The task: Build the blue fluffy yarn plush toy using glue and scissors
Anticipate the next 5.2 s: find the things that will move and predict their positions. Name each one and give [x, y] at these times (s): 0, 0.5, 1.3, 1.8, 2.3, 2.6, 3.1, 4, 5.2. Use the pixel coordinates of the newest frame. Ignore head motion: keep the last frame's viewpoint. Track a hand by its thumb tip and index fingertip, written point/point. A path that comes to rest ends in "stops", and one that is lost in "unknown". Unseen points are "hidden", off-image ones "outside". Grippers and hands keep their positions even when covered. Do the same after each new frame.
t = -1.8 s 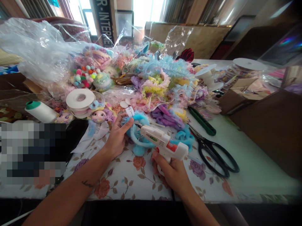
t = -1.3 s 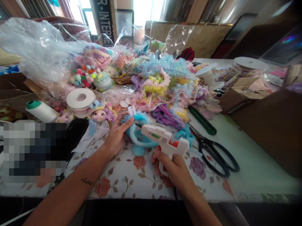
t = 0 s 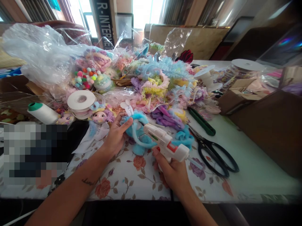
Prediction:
blue fluffy plush toy with yarn: [138, 130] [132, 123] [131, 123] [133, 121] [139, 124] [143, 125] [139, 128] [139, 126] [141, 125]
white hot glue gun: [167, 143] [186, 151] [254, 129] [257, 131] stops
left hand: [135, 117]/[128, 117] [130, 115]/[124, 113] [123, 115]/[126, 114] [124, 113]/[128, 111] [131, 114]/[136, 115] [133, 116]/[139, 117] [136, 120]/[137, 119] [134, 119]/[132, 112] [137, 123]/[136, 116]
right hand: [154, 148]/[154, 157] [171, 153]/[170, 161] [240, 134]/[244, 140] [162, 128]/[160, 124] [139, 133]/[141, 120] [147, 134]/[144, 122] [145, 136]/[140, 126] [139, 134]/[138, 129] [143, 131]/[142, 133]

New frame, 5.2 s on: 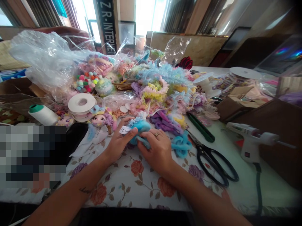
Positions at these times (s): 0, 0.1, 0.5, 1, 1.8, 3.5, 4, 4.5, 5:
blue fluffy plush toy with yarn: [139, 129] [139, 129] [140, 131] [140, 131] [139, 131] [143, 136] [140, 138] stops
left hand: [135, 127]/[135, 120] [135, 128]/[135, 120] [140, 132]/[137, 120] [140, 137]/[139, 121] [137, 134]/[136, 119] unknown
right hand: [141, 136]/[140, 138] [141, 136]/[140, 138] [141, 135]/[143, 139] [143, 136]/[142, 137] [142, 137]/[141, 138] [82, 189]/[87, 188] [145, 137]/[144, 137] [145, 137]/[143, 139] [144, 140]/[141, 142]

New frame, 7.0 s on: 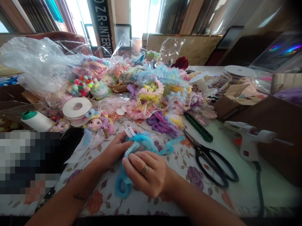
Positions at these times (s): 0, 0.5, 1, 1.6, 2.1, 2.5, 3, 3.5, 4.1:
blue fluffy plush toy with yarn: [141, 145] [141, 145] [142, 150] [142, 151] [141, 151] [140, 152] [134, 142] [137, 148] [138, 145]
left hand: [137, 141]/[139, 132] [138, 142]/[139, 134] [140, 148]/[139, 138] [139, 151]/[138, 139] [139, 150]/[136, 139] [139, 145]/[136, 136] [133, 134]/[131, 129] [139, 143]/[139, 134] [139, 139]/[135, 128]
right hand: [127, 166]/[124, 162] [129, 171]/[122, 168] [127, 179]/[120, 174] [133, 183]/[123, 179] [136, 183]/[127, 179] [153, 125]/[154, 123] [180, 123]/[179, 112] [137, 140]/[135, 132] [140, 135]/[141, 131]

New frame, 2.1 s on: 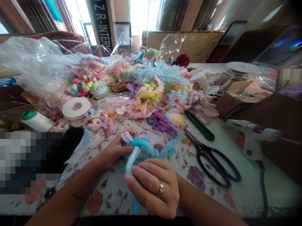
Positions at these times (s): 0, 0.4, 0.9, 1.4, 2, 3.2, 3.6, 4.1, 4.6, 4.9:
blue fluffy plush toy with yarn: [141, 151] [140, 152] [134, 142] [137, 148] [138, 145] [137, 143] stops
left hand: [139, 150]/[136, 139] [138, 145]/[136, 135] [133, 134]/[131, 129] [139, 143]/[139, 134] [139, 138]/[135, 127] [137, 136]/[131, 127] [137, 139]/[132, 131] [139, 139]/[134, 131] [139, 140]/[134, 132] [137, 137]/[135, 133]
right hand: [136, 184]/[126, 179] [153, 124]/[154, 122] [181, 122]/[179, 111] [137, 140]/[135, 131] [140, 134]/[141, 131] [139, 134]/[143, 127] [138, 137]/[141, 129] stops

